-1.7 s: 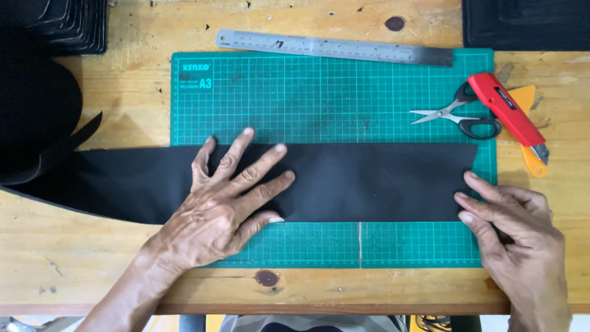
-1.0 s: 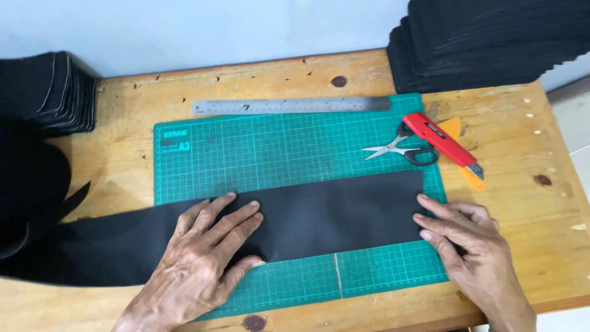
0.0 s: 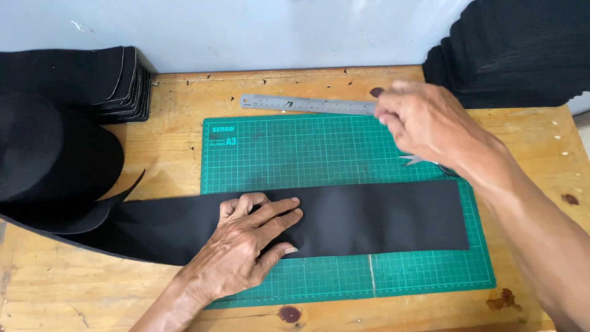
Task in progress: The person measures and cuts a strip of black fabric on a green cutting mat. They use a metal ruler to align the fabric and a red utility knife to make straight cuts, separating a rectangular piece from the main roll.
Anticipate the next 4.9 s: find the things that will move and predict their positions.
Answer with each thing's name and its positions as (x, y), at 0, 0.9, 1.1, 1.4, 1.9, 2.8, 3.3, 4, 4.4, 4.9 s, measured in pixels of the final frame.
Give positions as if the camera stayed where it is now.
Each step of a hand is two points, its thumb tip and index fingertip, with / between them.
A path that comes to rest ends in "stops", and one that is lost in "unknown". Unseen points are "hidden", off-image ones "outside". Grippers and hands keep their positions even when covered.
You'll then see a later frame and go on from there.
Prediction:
metal ruler: (323, 106) (311, 100) (316, 167) (308, 203) (304, 201) (288, 203) stops
left hand: (291, 248)/(299, 214) (292, 246)/(299, 215) (292, 246)/(299, 214) (293, 248)/(294, 217) (297, 248)/(304, 218) (292, 254)/(288, 207) (292, 253)/(288, 203) (293, 250)/(291, 199) stops
right hand: (387, 113)/(383, 121) (368, 110)/(369, 118) (342, 190)/(327, 155) (320, 235)/(319, 218) (401, 228)/(407, 197) (404, 228)/(410, 198) stops

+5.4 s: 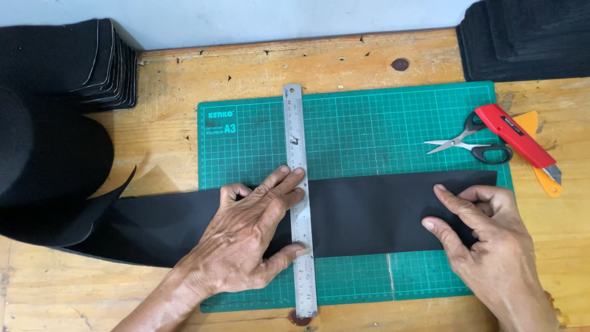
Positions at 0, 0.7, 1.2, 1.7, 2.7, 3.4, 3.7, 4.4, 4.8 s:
left hand: (303, 250)/(302, 197) (301, 251)/(299, 197) (303, 251)/(301, 196) (305, 251)/(302, 196) (304, 252)/(302, 197) (304, 253)/(301, 197) (304, 253)/(302, 197) (301, 262)/(302, 200) (303, 262)/(302, 199)
right hand: (430, 223)/(440, 190) (419, 238)/(433, 212) (313, 323)/(345, 254) (308, 317)/(344, 255) (306, 318)/(340, 258) (306, 317)/(340, 257) (308, 317)/(340, 256) (309, 320)/(340, 259) (314, 316)/(309, 288)

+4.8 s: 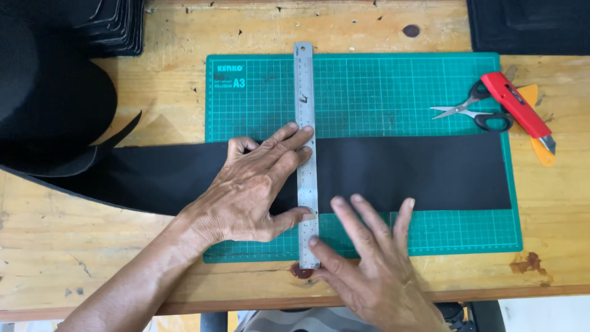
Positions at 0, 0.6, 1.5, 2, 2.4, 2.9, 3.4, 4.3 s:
red utility knife: (517, 108) (517, 108) (577, 102) (448, 181) (376, 178) (353, 183) (336, 194) (331, 233)
left hand: (306, 217)/(308, 156) (307, 210)/(310, 157) (309, 203)/(309, 158) (313, 203)/(309, 159) (308, 204)/(310, 158) stops
right hand: (315, 269)/(312, 240) (373, 241)/(382, 212) (586, 123)/outside (412, 179)/(413, 148) (345, 170)/(350, 138) (329, 174)/(328, 145) (316, 180)/(316, 152) (313, 217)/(315, 186)

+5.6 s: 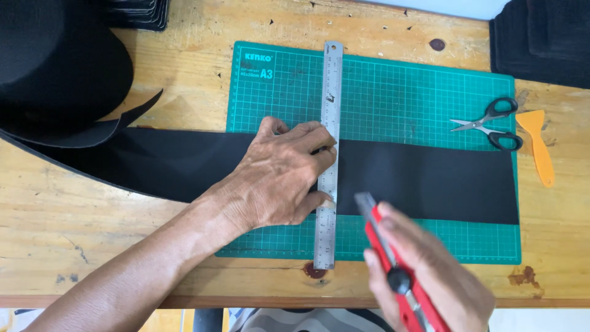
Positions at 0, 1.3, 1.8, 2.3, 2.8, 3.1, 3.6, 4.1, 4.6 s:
red utility knife: (398, 277) (366, 234) (366, 280) (395, 228) (372, 190) (370, 244) (540, 167) (538, 159) (538, 159)
rectangular black fabric piece: hidden hidden hidden hidden hidden hidden (428, 188) (427, 185) (448, 202)
right hand: (366, 254)/(378, 210) (341, 212)/(349, 186) (339, 259)/(348, 230) (360, 212)/(377, 181) (345, 178)/(353, 150) (343, 227)/(350, 195) (536, 171)/(531, 139) (486, 185)/(512, 162) (506, 227)/(517, 210)

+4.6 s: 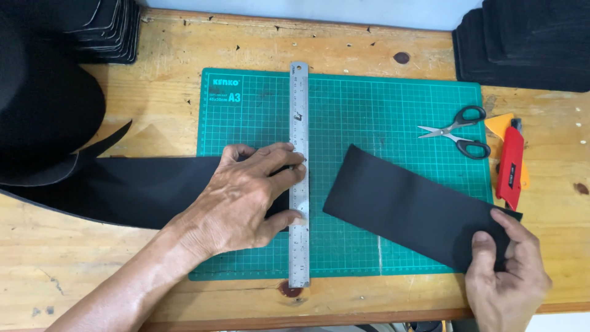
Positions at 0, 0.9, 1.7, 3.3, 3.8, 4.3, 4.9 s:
metal ruler: (299, 172) (306, 168) (306, 168) (306, 168) (319, 169) (333, 169) (366, 175)
long black fabric strip on a roll: (160, 193) (147, 186) (166, 137) (126, 133) stops
rectangular black fabric piece: (419, 210) (436, 183) (445, 189) (385, 158) (377, 159) (367, 163) (368, 163)
left hand: (299, 222)/(303, 175) (255, 245)/(274, 185) (146, 80)/(137, 61) (313, 124)/(290, 124) (344, 133)/(323, 108) (347, 157)/(334, 100) (350, 153)/(338, 95)
right hand: (484, 231)/(493, 213) (476, 222)/(504, 209) (494, 227)/(511, 209) (371, 274)/(378, 221) unknown

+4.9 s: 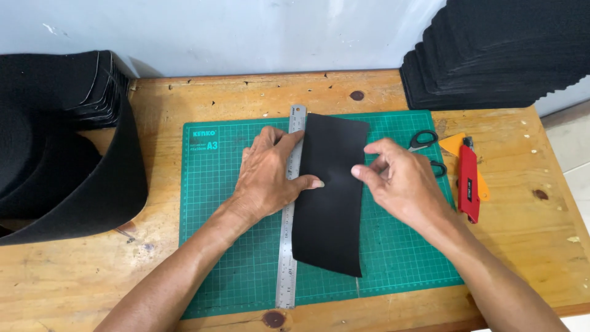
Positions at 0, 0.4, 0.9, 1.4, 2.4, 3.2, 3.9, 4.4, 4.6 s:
metal ruler: (290, 203) (290, 203) (290, 203) (290, 203) (290, 203) (290, 203) (290, 203) (293, 198) (275, 189)
rectangular black fabric piece: (329, 192) (329, 193) (328, 173) (326, 164) (324, 137) (326, 163) (330, 180) (339, 179) (339, 179)
left hand: (315, 184)/(300, 134) (316, 181)/(306, 140) (303, 146)/(301, 139) (288, 129)/(297, 122) (274, 121)/(261, 108) (301, 147)/(301, 137) (292, 155)/(295, 130) (293, 170)/(303, 138) (276, 156)/(285, 126)
right hand: (361, 168)/(366, 149) (360, 153)/(370, 148) (363, 148)/(359, 142) (360, 159)/(358, 144) (382, 149)/(388, 120) (361, 147)/(344, 154) (363, 160)/(356, 147) (372, 155)/(357, 134) (368, 157)/(365, 129)

